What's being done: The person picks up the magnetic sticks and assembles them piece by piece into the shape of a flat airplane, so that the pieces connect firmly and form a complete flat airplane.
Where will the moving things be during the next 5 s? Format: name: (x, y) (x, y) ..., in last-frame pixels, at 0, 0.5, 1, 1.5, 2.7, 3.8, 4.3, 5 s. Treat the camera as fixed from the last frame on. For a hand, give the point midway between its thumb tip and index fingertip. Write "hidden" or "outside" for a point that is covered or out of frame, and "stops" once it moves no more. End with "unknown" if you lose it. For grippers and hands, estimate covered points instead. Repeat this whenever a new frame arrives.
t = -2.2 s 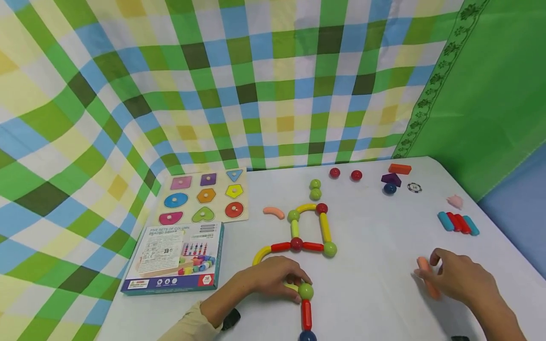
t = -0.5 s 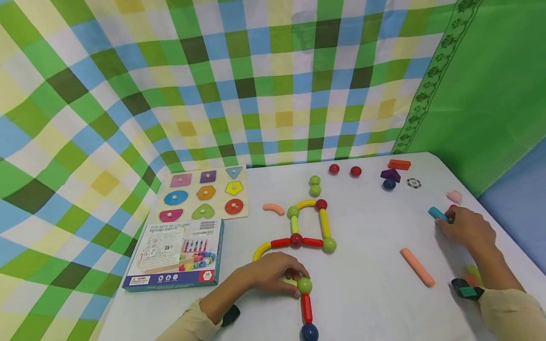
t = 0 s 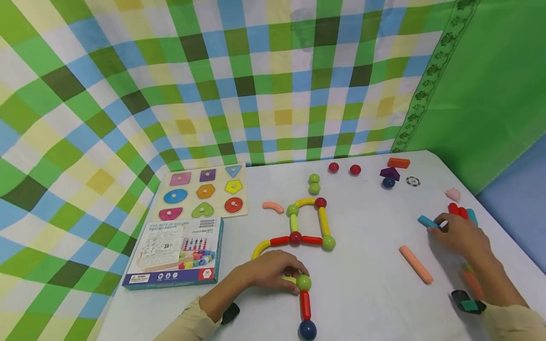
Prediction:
curved peach magnetic stick: (274, 206) (274, 206) (274, 206) (273, 204) (336, 311) (329, 329) (339, 333) (339, 333)
right hand: (439, 231) (397, 209) (286, 204) (281, 208) (338, 314) outside (339, 289) (394, 182)

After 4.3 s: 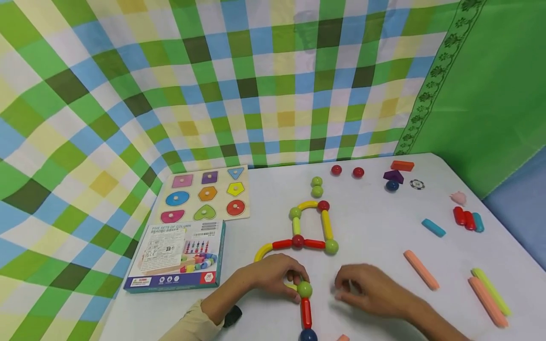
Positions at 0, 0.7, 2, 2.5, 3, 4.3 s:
dark blue magnetic ball: (392, 186) (392, 186) (349, 319) (346, 330) stops
left hand: (308, 293) (307, 296) (308, 296) (313, 296) outside (314, 297)
right hand: (341, 293) (397, 185) (348, 322) (344, 332) (344, 331) (349, 323)

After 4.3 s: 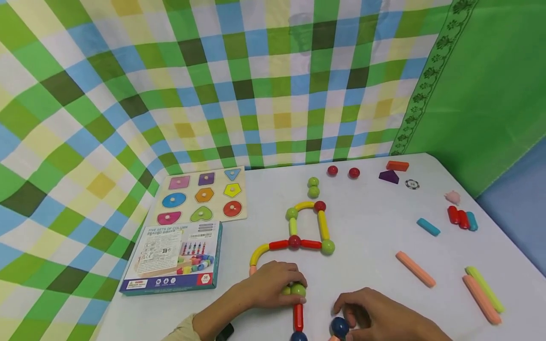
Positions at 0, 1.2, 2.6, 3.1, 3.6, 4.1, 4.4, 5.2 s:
long peach magnetic stick: (415, 269) (415, 269) (336, 296) (336, 297) (336, 297) (336, 295) (338, 297) (341, 300)
right hand: (345, 322) (421, 231) (337, 282) (336, 282) (337, 282) (338, 285) (342, 287) (441, 232)

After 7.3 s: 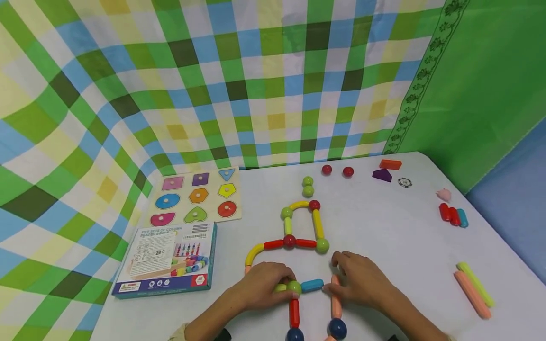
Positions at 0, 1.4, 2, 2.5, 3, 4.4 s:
green magnetic ball: (308, 191) (308, 190) (323, 198) (334, 261) (329, 274) (329, 281)
right hand: (330, 282) (314, 192) (327, 202) (337, 265) (331, 277) (338, 308)

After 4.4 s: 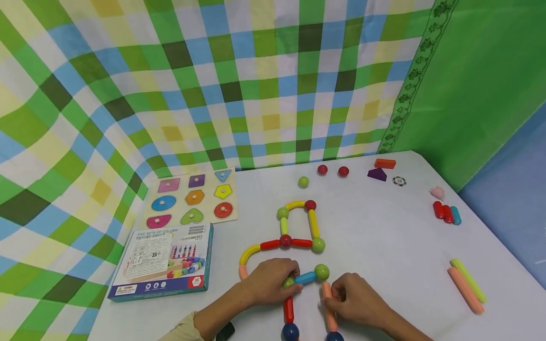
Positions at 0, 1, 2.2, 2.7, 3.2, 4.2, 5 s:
long lime magnetic stick: (468, 280) (468, 280) hidden (468, 279) (437, 245) (330, 247) (340, 251)
long peach magnetic stick: (466, 291) (466, 291) (466, 291) (466, 291) (466, 291) (466, 291) (445, 274)
left hand: (304, 286) (300, 272) (276, 246) stops
right hand: (333, 307) (337, 255) (430, 236) (467, 277) (439, 250) (332, 249) (452, 274)

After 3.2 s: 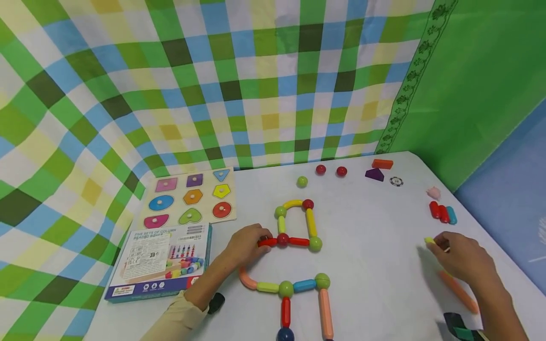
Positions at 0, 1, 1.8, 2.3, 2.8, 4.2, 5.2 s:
long lime magnetic stick: (434, 244) (329, 247) (339, 250) stops
long peach magnetic stick: (458, 291) (458, 291) (442, 273) (454, 284) (374, 272) (346, 279) (346, 279)
right hand: (435, 250) (330, 249) (449, 273) (458, 292) (378, 279) (351, 221) (347, 181)

